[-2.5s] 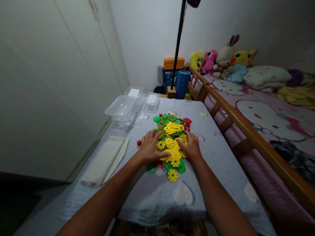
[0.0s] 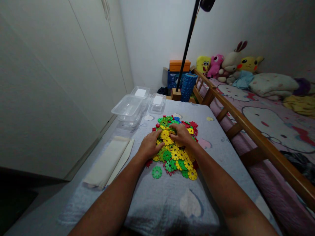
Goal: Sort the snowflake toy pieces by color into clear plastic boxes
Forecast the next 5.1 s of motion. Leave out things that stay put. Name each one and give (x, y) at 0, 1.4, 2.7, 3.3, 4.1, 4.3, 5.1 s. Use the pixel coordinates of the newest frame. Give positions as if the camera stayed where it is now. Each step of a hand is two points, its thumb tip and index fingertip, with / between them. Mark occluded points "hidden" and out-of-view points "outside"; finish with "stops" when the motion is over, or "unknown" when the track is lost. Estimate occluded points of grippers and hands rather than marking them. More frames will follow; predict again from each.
left hand: (163, 143)/(163, 131) (163, 142)/(162, 132) (166, 146)/(162, 132) (164, 142)/(159, 129) (171, 142)/(166, 130) (174, 140)/(171, 129) (167, 119)/(165, 115)
right hand: (171, 135)/(167, 128) (175, 129)/(173, 124) (181, 130)/(185, 122) (182, 139)/(177, 132) (178, 156)/(182, 134) (180, 152)/(185, 132) (195, 139)/(193, 132)

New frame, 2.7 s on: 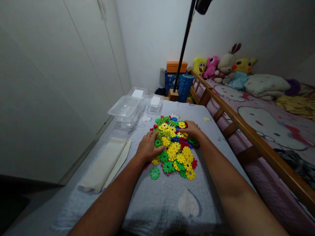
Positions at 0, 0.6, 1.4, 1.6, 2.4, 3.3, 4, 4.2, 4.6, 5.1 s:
pile of colorful snowflake toy pieces: (172, 145) (171, 145) (172, 145) (173, 144) (174, 146) (176, 146) (174, 146) (174, 146) (176, 145) (178, 143)
left hand: (163, 146)/(159, 133) (162, 143)/(157, 130) (169, 142)/(164, 131) (172, 141)/(169, 129) (165, 119)/(162, 116) (180, 137)/(180, 127) (167, 126)/(167, 125) (165, 135)/(165, 127) (173, 182)/(173, 146) (180, 156)/(178, 133)
right hand: (179, 130)/(183, 122) (179, 139)/(174, 132) (176, 156)/(180, 134) (178, 152)/(183, 133) (193, 139)/(190, 132) (191, 139)/(188, 133) (191, 138)/(188, 133) (190, 138)/(188, 133) (193, 137)/(194, 133) (188, 137)/(186, 132)

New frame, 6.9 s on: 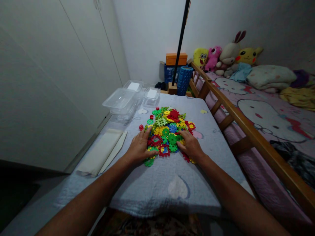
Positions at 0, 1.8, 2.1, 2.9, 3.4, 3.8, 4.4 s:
pile of colorful snowflake toy pieces: (169, 132) (166, 134) (168, 135) (164, 133) (166, 136) stops
left hand: (156, 152)/(152, 127) (160, 158)/(154, 136) (162, 146)/(155, 126) (154, 137)/(147, 122) (155, 137)/(148, 123) (147, 130)/(145, 123) (147, 130)/(145, 125)
right hand: (177, 141)/(176, 133) (167, 118)/(170, 112) (167, 128)/(166, 121) (157, 115)/(162, 107) (164, 124)/(160, 122) (164, 112)/(166, 116) (153, 120)/(150, 119)

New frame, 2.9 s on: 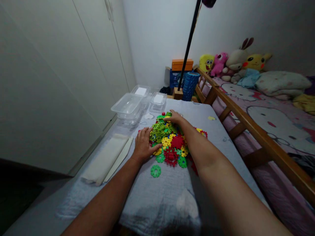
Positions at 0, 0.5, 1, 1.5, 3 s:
left hand: (160, 144)/(154, 128) (161, 144)/(155, 129) (153, 136)/(152, 129) (154, 136)/(152, 131) (158, 139)/(152, 126)
right hand: (163, 121)/(169, 112) (171, 131)/(166, 128) (171, 118)/(172, 122) (159, 126)/(155, 125) (182, 139)/(181, 141)

